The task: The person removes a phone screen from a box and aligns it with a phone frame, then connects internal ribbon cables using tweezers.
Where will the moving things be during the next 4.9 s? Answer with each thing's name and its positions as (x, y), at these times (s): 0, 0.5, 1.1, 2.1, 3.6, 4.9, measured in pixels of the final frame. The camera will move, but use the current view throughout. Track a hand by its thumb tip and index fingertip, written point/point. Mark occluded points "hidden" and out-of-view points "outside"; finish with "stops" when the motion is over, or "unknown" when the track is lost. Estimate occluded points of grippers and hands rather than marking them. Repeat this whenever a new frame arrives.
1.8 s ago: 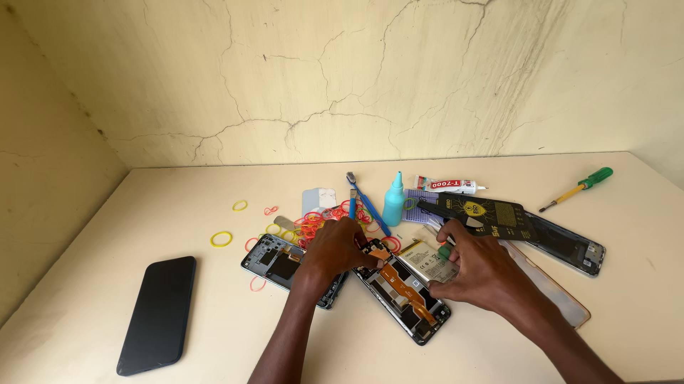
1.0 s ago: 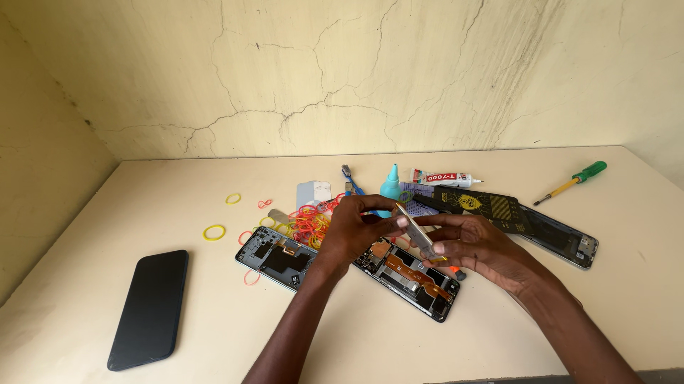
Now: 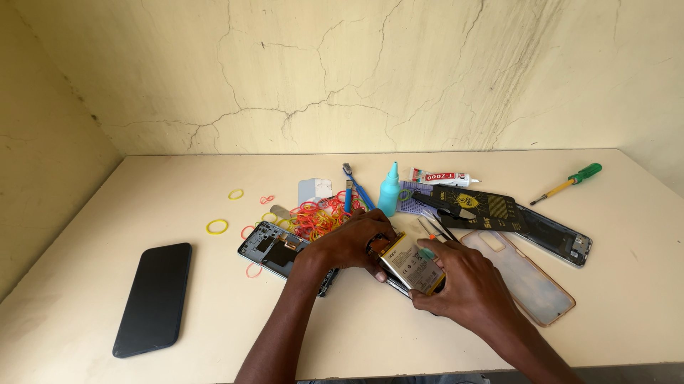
purple JK REAL packaging sleeve: (414, 198) (414, 198) (414, 198) (414, 198) (427, 203) (397, 186)
left hand: (378, 285)/(394, 243) (374, 287)/(393, 240) (386, 282)/(390, 240) (384, 288)/(397, 231) (391, 275)/(386, 242) (383, 201)/(376, 184)
right hand: (411, 301)/(421, 237) (418, 302)/(418, 262) (419, 301)/(411, 268) (398, 268)/(403, 242) (429, 215)/(426, 185) (413, 154)/(416, 118)

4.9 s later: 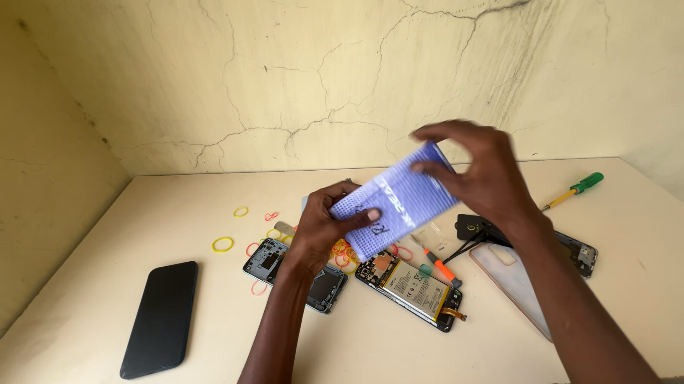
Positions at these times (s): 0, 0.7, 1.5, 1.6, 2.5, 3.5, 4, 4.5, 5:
purple JK REAL packaging sleeve: (394, 201) (382, 208) (363, 198) (365, 200) (334, 227) (341, 192) (294, 185) (267, 191) (298, 239)
replacement phone screen with ribbon cable: hidden hidden hidden hidden hidden (395, 226) (371, 227) (397, 195) (400, 202)
left hand: (382, 215)/(375, 198) (358, 184)/(366, 187) (329, 177)/(353, 179) (332, 176)/(356, 181) (327, 175)/(355, 168) (347, 180)/(350, 151) (264, 172)/(282, 139) (255, 178)/(239, 179) (316, 175)/(309, 161)
right hand: (409, 168)/(411, 134) (430, 191)/(418, 183) (371, 236)/(373, 194) (361, 241)/(358, 198) (386, 232)/(379, 232) (389, 231)/(382, 222) (388, 240)/(384, 221) (433, 201)/(432, 198) (439, 193)/(434, 194)

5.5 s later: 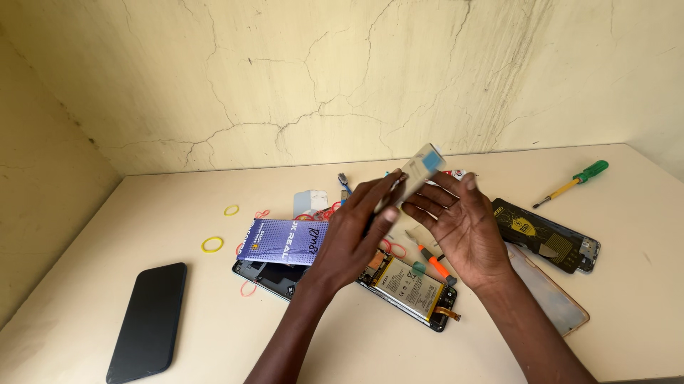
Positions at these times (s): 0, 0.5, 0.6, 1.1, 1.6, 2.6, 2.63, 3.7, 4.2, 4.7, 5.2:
silver phone battery with yellow edges: (408, 287) (408, 287) (408, 287) (408, 287) (408, 287) (408, 287) (408, 287) (388, 265) (379, 266) (343, 277) (343, 277)
black phone frame with circuit board and copper ribbons: (403, 286) (403, 286) (403, 286) (403, 286) (403, 286) (403, 286) (403, 286) (386, 262) (385, 262) (385, 260) (377, 265)
replacement phone screen with ribbon cable: (404, 183) (360, 186) (361, 184) (390, 185) (410, 191) (402, 213) (401, 212) (439, 236) (458, 250) (466, 255) (474, 261)
left hand: (399, 209)/(396, 174) (325, 179)/(384, 171) (326, 180)/(384, 175) (414, 227)/(373, 168) (385, 208)/(393, 202) (363, 198)/(339, 167) (363, 197)/(341, 168) (367, 290)/(367, 227) (356, 285)/(371, 252) (348, 286)/(367, 237) (352, 286)/(358, 244)
right hand: (468, 173)/(427, 179) (450, 183)/(434, 186) (444, 185)/(427, 186) (409, 216)/(422, 171) (433, 205)/(420, 189) (393, 260)/(392, 176) (393, 257)/(394, 176) (427, 267)/(416, 217) (458, 288)/(438, 237) (412, 259)/(399, 243) (383, 268)/(367, 259)

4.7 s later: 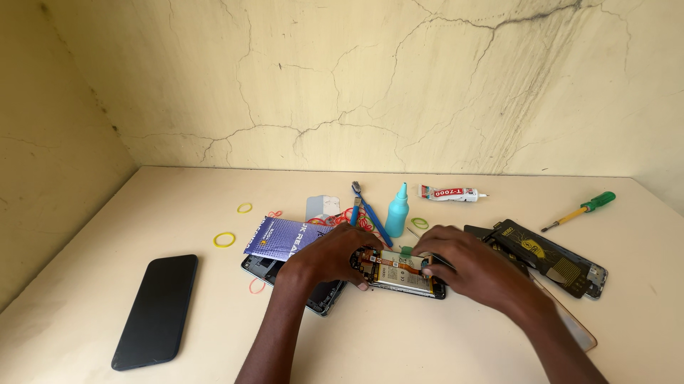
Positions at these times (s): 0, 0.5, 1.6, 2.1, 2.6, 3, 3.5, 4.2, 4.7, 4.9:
black phone frame with circuit board and copper ribbons: (398, 273) (389, 277) (387, 278) (387, 279) (384, 278) (384, 278) (384, 280) (383, 280) (391, 276) (397, 274)
left hand: (360, 295)/(382, 249) (365, 296)/(372, 255) (366, 295)/(374, 268) (368, 296)/(373, 266) (368, 294)/(374, 265) (365, 294)/(374, 265) (366, 294)/(377, 271) (368, 295)/(379, 269) (367, 295)/(376, 258) (371, 294)/(378, 250)
right hand: (427, 274)/(415, 257) (397, 280)/(381, 270) (394, 285)/(376, 276) (394, 283)/(376, 276) (394, 284)/(376, 278) (394, 282)/(375, 277) (393, 281)/(378, 277) (399, 282)/(380, 278) (397, 270)/(383, 264) (407, 256)/(394, 247)

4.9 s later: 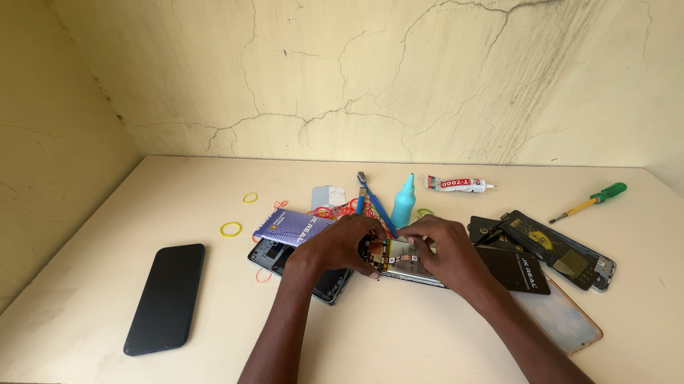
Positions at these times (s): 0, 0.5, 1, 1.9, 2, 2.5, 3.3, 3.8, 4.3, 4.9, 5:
left hand: (375, 282)/(383, 239) (375, 281)/(380, 232) (374, 282)/(380, 237) (374, 282)/(379, 244) (374, 284)/(379, 245) (374, 283)/(381, 243) (375, 281)/(386, 251) (384, 263)/(384, 250) (386, 264)/(389, 238) (385, 267)/(396, 242) (382, 269)/(395, 244)
right hand: (412, 244)/(400, 236) (403, 250)/(387, 241) (408, 251)/(389, 245) (411, 253)/(388, 246) (409, 252)/(388, 246) (411, 250)/(390, 245) (417, 243)/(397, 237) (413, 300)/(402, 289) stops

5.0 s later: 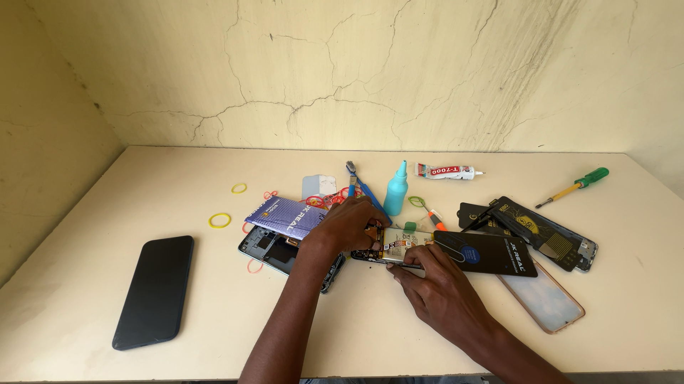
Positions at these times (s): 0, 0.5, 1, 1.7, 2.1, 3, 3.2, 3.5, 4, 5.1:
left hand: (372, 254)/(385, 229) (372, 253)/(386, 228) (374, 253)/(386, 227) (375, 252)/(388, 225) (376, 252)/(388, 225) (375, 252)/(389, 226) (375, 253)/(388, 226) (376, 253)/(388, 225) (374, 253)/(387, 226) (389, 282)/(398, 236)
right hand: (403, 283)/(393, 268) (405, 284)/(394, 268) (403, 284)/(393, 268) (404, 281)/(394, 267) (403, 282)/(395, 268) (404, 282)/(396, 268) (404, 282)/(395, 268) (405, 281)/(397, 268) (394, 275)/(386, 266) (488, 279)/(457, 235)

